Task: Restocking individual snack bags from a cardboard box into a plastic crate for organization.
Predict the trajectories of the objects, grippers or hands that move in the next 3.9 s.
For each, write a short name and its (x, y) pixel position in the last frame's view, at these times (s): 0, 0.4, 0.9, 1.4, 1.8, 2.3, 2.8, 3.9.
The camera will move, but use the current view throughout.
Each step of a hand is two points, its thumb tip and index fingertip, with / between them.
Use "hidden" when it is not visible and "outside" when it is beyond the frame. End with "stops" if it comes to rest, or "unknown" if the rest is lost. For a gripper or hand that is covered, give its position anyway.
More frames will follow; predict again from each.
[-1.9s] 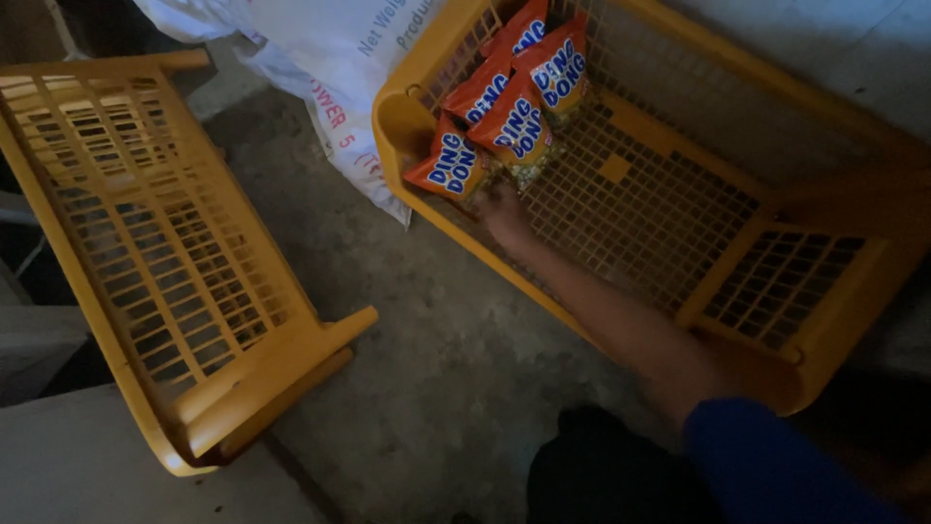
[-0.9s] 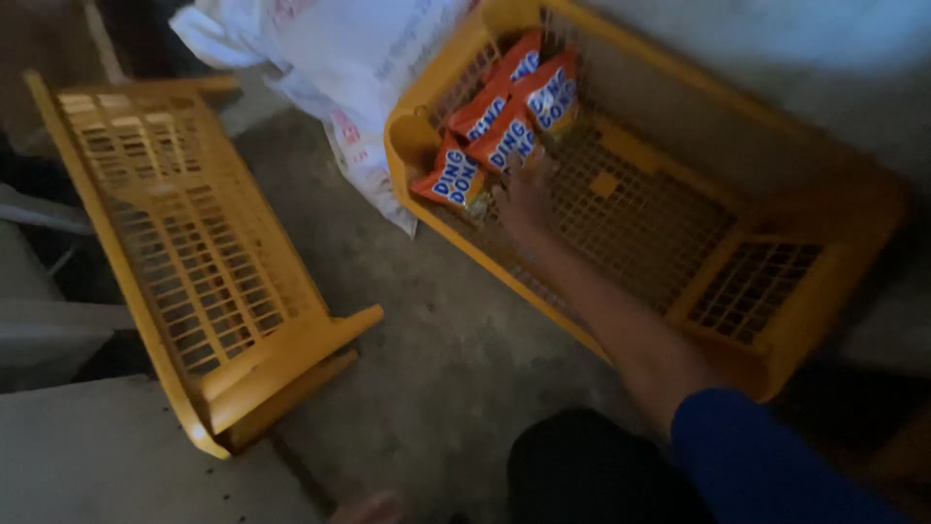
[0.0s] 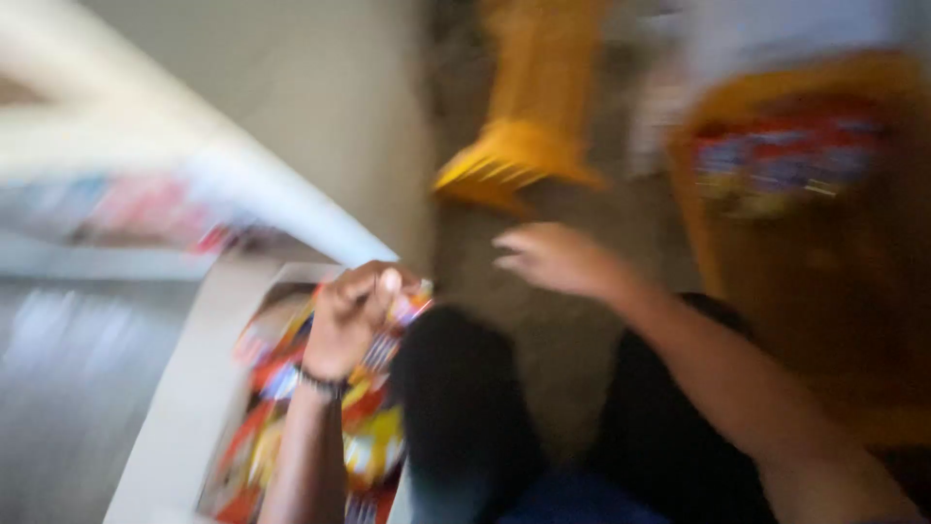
orange Ding Dong snack bag: hidden (370, 373) (370, 373) (385, 359) (348, 333) (536, 146) (578, 120) (578, 130)
left hand: (397, 278)/(410, 286) (333, 354)/(336, 351) (375, 364)/(377, 358) (394, 369)/(392, 369) (344, 322)/(347, 319) (480, 117)/(481, 129) (512, 101)/(523, 123) (503, 108)/(518, 121)
right hand: (504, 266)/(501, 245) (551, 289)/(545, 262) (553, 294)/(552, 273) (558, 292)/(552, 269) (551, 278)/(547, 258) (604, 155)/(579, 139) (649, 120)/(632, 121) (627, 143)/(623, 147)

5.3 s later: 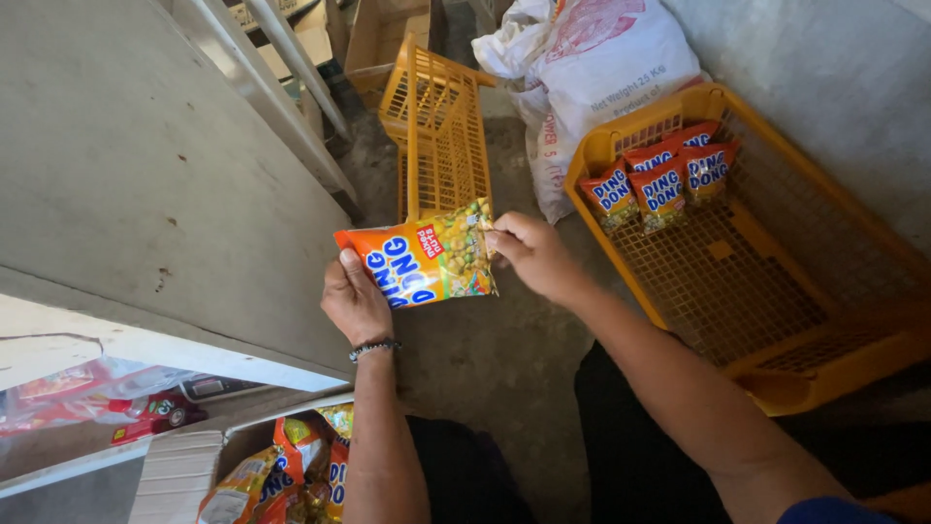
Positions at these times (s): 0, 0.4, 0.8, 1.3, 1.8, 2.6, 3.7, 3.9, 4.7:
orange Ding Dong snack bag: (422, 259) (424, 253) (422, 256) (423, 256) (472, 325) (491, 235) (475, 270) (471, 278) (476, 290)
left hand: (345, 249)/(358, 265) (347, 253)/(370, 258) (342, 256)/(367, 265) (346, 254)/(369, 262) (446, 287)/(446, 293) (494, 292)/(487, 271) (419, 263)/(433, 253) (407, 259)/(418, 250) (438, 260)/(452, 253)
right hand: (490, 232)/(498, 238) (494, 226)/(488, 236) (481, 250)/(475, 255) (489, 239)/(491, 253) (483, 341)/(455, 258) (506, 222)/(501, 202) (475, 289)/(468, 233) (471, 297)/(464, 238) (479, 244)/(468, 250)

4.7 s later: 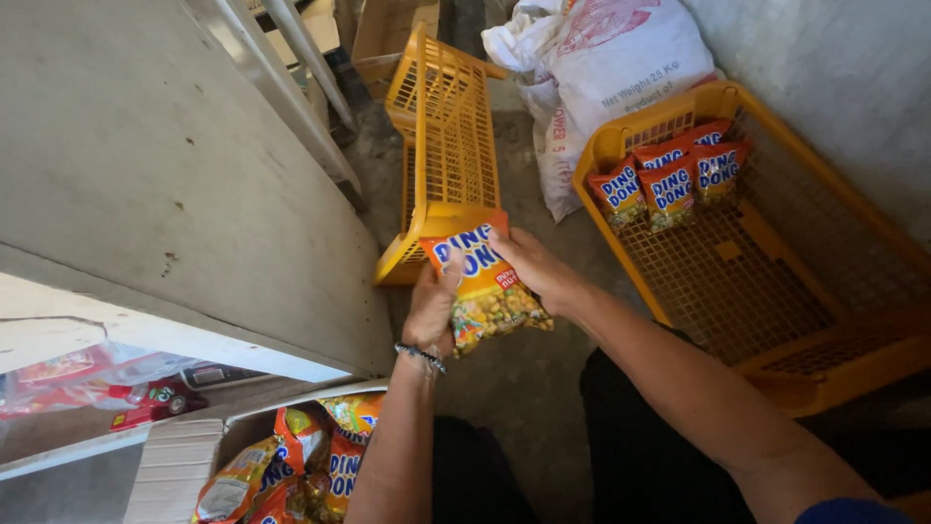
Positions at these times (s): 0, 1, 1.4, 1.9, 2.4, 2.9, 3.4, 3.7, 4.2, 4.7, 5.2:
orange Ding Dong snack bag: (484, 282) (455, 259) (454, 257) (442, 246) (487, 269) (480, 288) (487, 279) (488, 277) (500, 278) (512, 256) (473, 243)
left hand: (447, 251)/(461, 245) (445, 255)/(437, 234) (439, 255)/(433, 232) (425, 255)/(425, 232) (472, 275)/(468, 241) (434, 259)/(436, 247) (410, 239)/(444, 229) (471, 263)/(467, 241) (437, 253)/(475, 235) (525, 278)/(507, 244) (475, 262)/(467, 237)
right hand: (488, 236)/(477, 242) (480, 277)/(464, 240) (495, 263)/(465, 243) (489, 268)/(465, 229) (499, 231)/(490, 221) (492, 239)/(486, 235) (501, 219)/(495, 218) (508, 216)/(504, 218) (524, 204)/(515, 211) (548, 191)/(536, 194) (525, 208)/(505, 190)

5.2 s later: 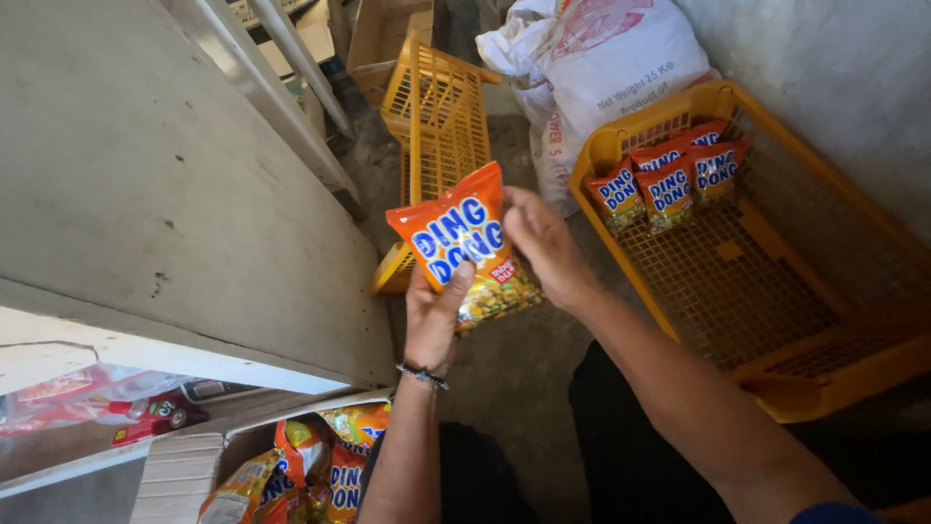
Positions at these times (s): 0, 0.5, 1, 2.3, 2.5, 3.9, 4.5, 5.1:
orange Ding Dong snack bag: (465, 247) (463, 245) (481, 227) (471, 214) (488, 208) (622, 207) stops
left hand: (467, 266)/(459, 242) (463, 266)/(458, 243) (488, 279)/(478, 250) (481, 287)/(455, 251) (497, 290)/(478, 250) (469, 353)/(478, 341) (463, 374)/(471, 369) unknown
right hand: (516, 211)/(497, 192) (480, 243)/(485, 203) (501, 219)/(502, 193) (450, 288)/(493, 192) (462, 283)/(502, 184) (603, 235)/(649, 198) (613, 227)/(652, 222) (600, 231)/(649, 214)

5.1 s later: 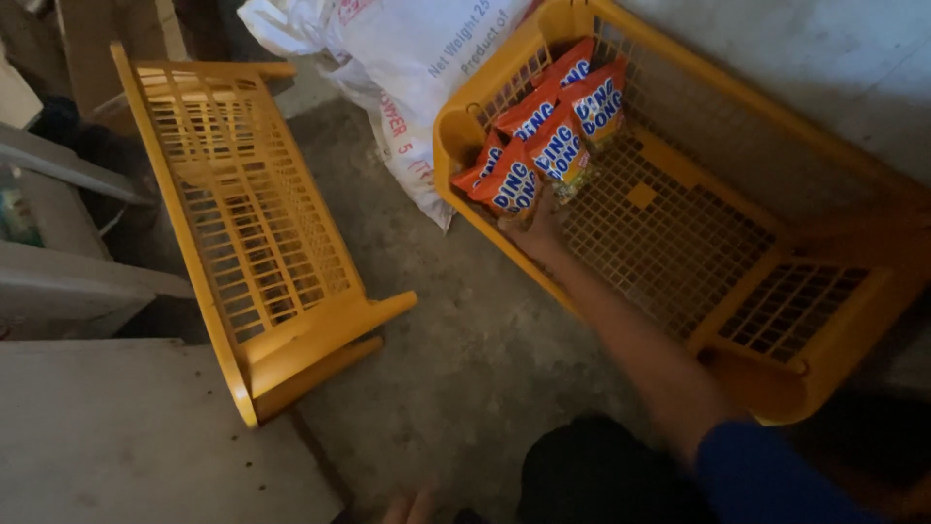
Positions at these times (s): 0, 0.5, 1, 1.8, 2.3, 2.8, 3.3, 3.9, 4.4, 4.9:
orange Ding Dong snack bag: (511, 186) (500, 190) (490, 237) stops
right hand: (504, 223)/(549, 182) (507, 202)/(533, 178) (482, 244)/(498, 221) outside (334, 521)/(334, 492) (388, 478)/(379, 447) outside/(365, 486) outside/(368, 484) outside outside/(229, 501)

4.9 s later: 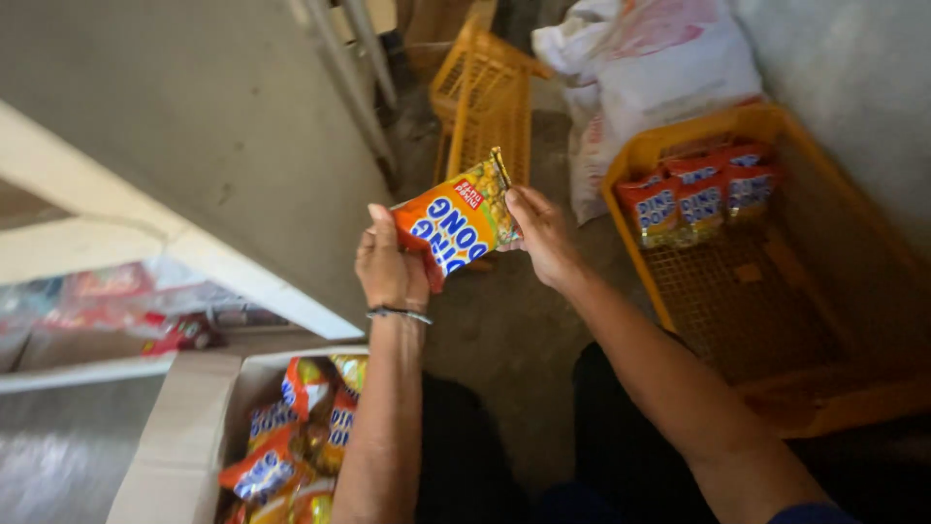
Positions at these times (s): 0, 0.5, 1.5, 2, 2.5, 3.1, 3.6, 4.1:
orange Ding Dong snack bag: (454, 221) (472, 210) (489, 192) (474, 203) (471, 219) (487, 228) stops
left hand: (372, 209)/(388, 226) (407, 197)/(415, 213) (393, 204)/(439, 197) (439, 210)/(460, 193) (433, 203)/(446, 190) (444, 207)/(462, 197) (451, 205)/(467, 197) (465, 210)/(472, 211)
right hand: (506, 196)/(493, 196) (530, 186)/(524, 191) (550, 171)/(538, 181) (534, 189)/(523, 198) (539, 181)/(531, 185) (496, 208)/(487, 190) (511, 190)/(492, 192) (524, 187)/(503, 188)

